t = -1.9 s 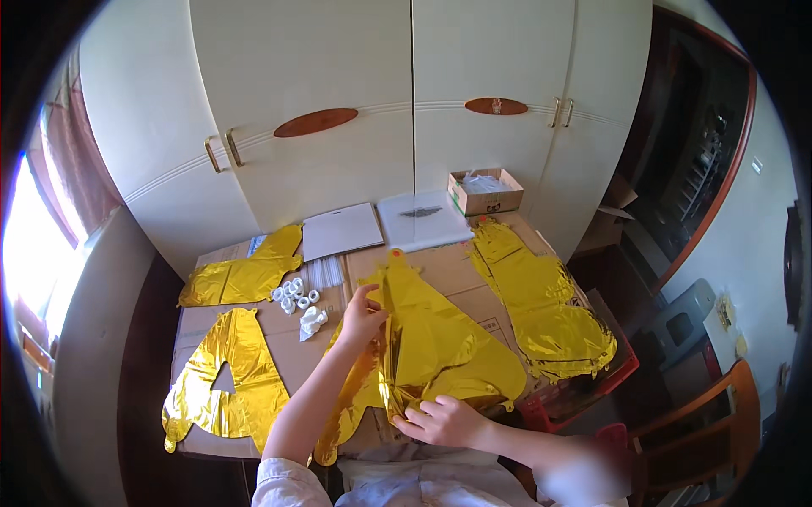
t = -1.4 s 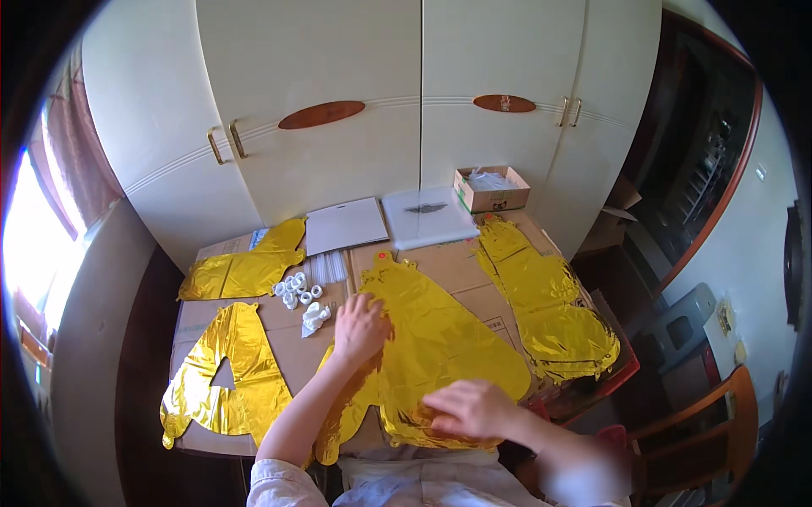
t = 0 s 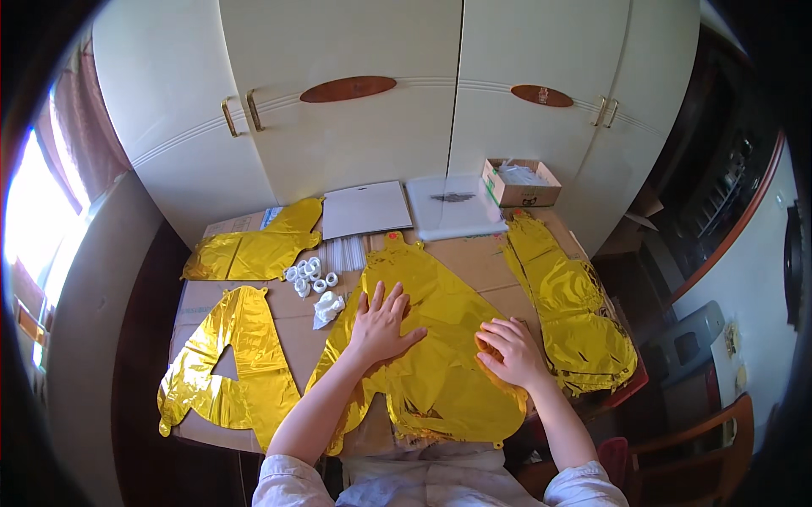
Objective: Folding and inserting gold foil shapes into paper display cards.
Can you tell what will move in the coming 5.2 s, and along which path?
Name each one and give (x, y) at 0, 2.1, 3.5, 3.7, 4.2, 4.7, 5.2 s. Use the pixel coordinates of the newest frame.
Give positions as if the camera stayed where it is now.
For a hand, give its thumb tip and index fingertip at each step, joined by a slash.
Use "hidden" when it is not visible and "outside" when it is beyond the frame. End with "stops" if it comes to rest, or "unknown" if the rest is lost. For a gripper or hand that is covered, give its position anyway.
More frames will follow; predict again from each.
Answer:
gold foil letter balloon: (260, 250) (260, 250) (243, 251) stops
left hand: (423, 332)/(404, 293) (250, 268)/(243, 253) (255, 268)/(256, 269) (253, 267)/(254, 268) (257, 270)/(258, 269) (263, 271)/(263, 271) (263, 267)/(263, 271)
right hand: (480, 356)/(481, 335) (287, 307)/(281, 285) (267, 254)/(270, 245) (278, 275)/(281, 268) (274, 263)/(281, 260) (276, 259)/(275, 258) (274, 258)/(275, 256)

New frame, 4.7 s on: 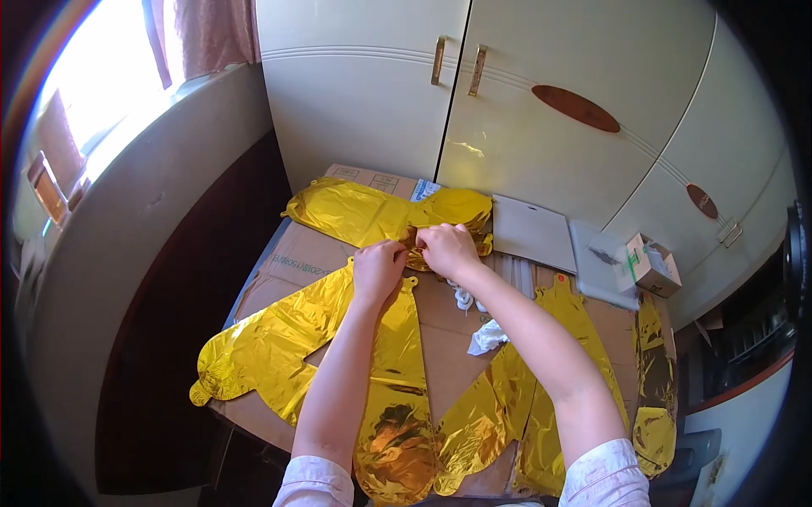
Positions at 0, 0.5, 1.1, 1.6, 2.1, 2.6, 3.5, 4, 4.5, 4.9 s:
gold foil letter balloon: (387, 218) (387, 215) (390, 215) (390, 214) (406, 207) (353, 197) (421, 157) (437, 249) (551, 302) (630, 388)
left hand: (404, 252)/(401, 251) (409, 249)/(402, 252) (404, 248)/(399, 248) (400, 245)/(395, 247) (365, 226)/(362, 221) (297, 216)/(295, 212) (332, 207)/(323, 184) (295, 183)/(296, 182) (399, 231)/(400, 222) (554, 240)/(566, 231)
right hand: (424, 245)/(422, 243) (422, 242)/(424, 240) (433, 262)/(436, 262) (419, 259)/(426, 251) (418, 268)/(435, 227) (416, 268)/(439, 209) (460, 152)/(452, 148) (609, 294)/(599, 291) (682, 339)/(685, 342) (687, 468)/(688, 466)

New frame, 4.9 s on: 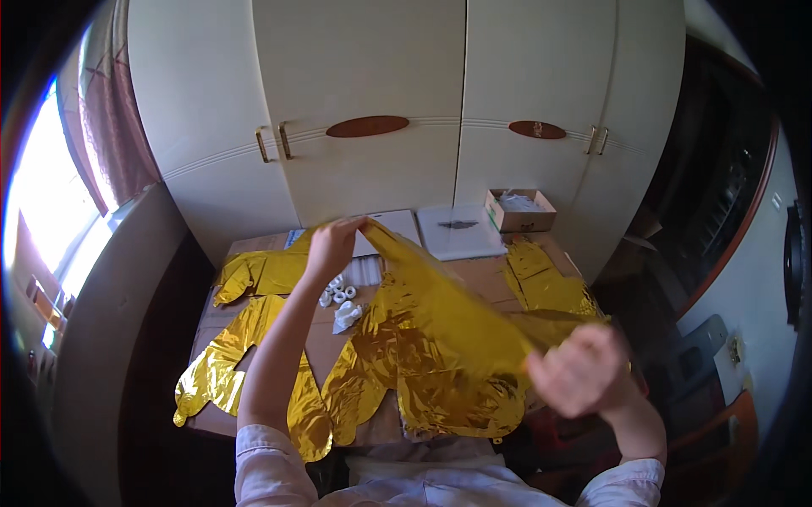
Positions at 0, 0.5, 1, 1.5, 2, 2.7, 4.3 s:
gold foil letter balloon: (457, 311) (461, 343) (462, 348) (459, 344) (460, 343) (460, 343) (463, 354)
left hand: (353, 231)/(363, 221) (401, 279)/(397, 266) (405, 297)/(403, 278) (425, 364)/(425, 326) stops
right hand: (543, 358)/(537, 355) (464, 430)/(467, 430) (462, 428)/(458, 424) (462, 429)/(458, 424) (460, 433)/(454, 426) (461, 441)/(459, 427) (477, 324)/(486, 326)

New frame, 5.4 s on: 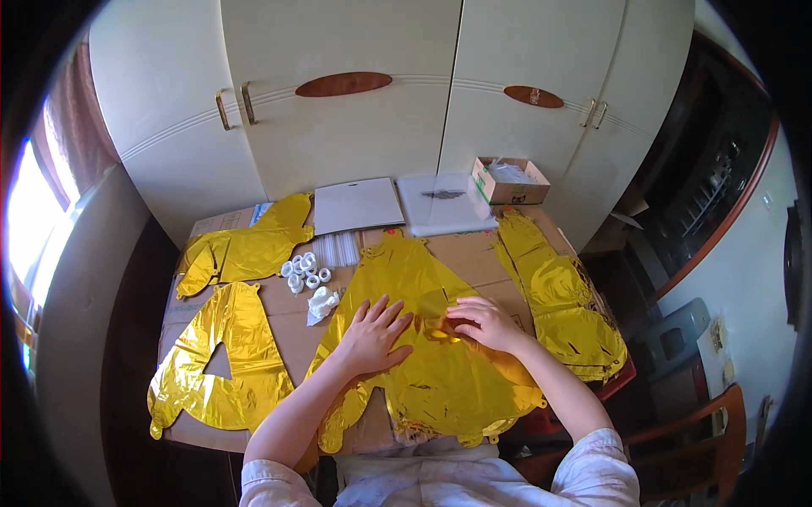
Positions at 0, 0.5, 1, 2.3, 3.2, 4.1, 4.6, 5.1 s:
left hand: (409, 349)/(408, 312) (409, 349)/(407, 313) (408, 349)/(408, 314) (422, 339)/(419, 312) (445, 346)/(451, 327) (435, 334)/(439, 303) (438, 333)/(442, 302) unknown
right hand: (456, 328)/(451, 315) (451, 333)/(443, 311) (448, 338)/(437, 297) (449, 333)/(440, 300) (451, 345)/(434, 287) (471, 355)/(476, 308) (522, 421)/(529, 415) (519, 407)/(513, 412)

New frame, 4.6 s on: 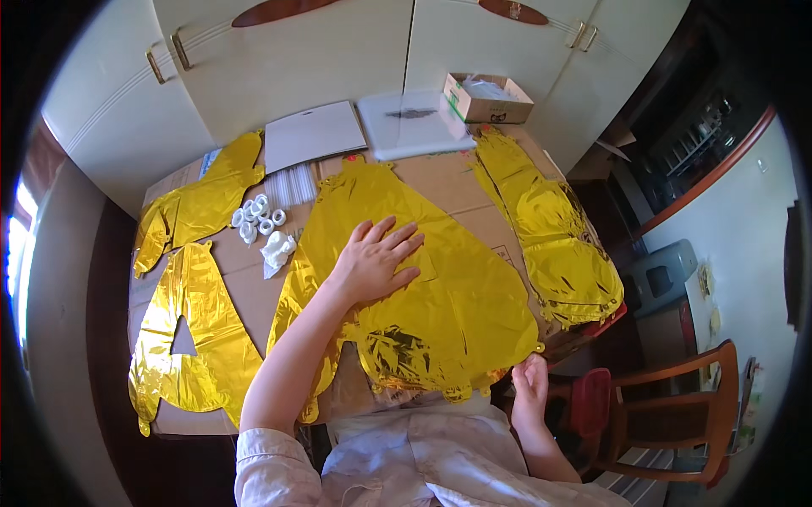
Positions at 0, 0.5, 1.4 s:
right hand: (515, 367)/(523, 359) (511, 352)/(505, 357) (423, 384)/(424, 378)

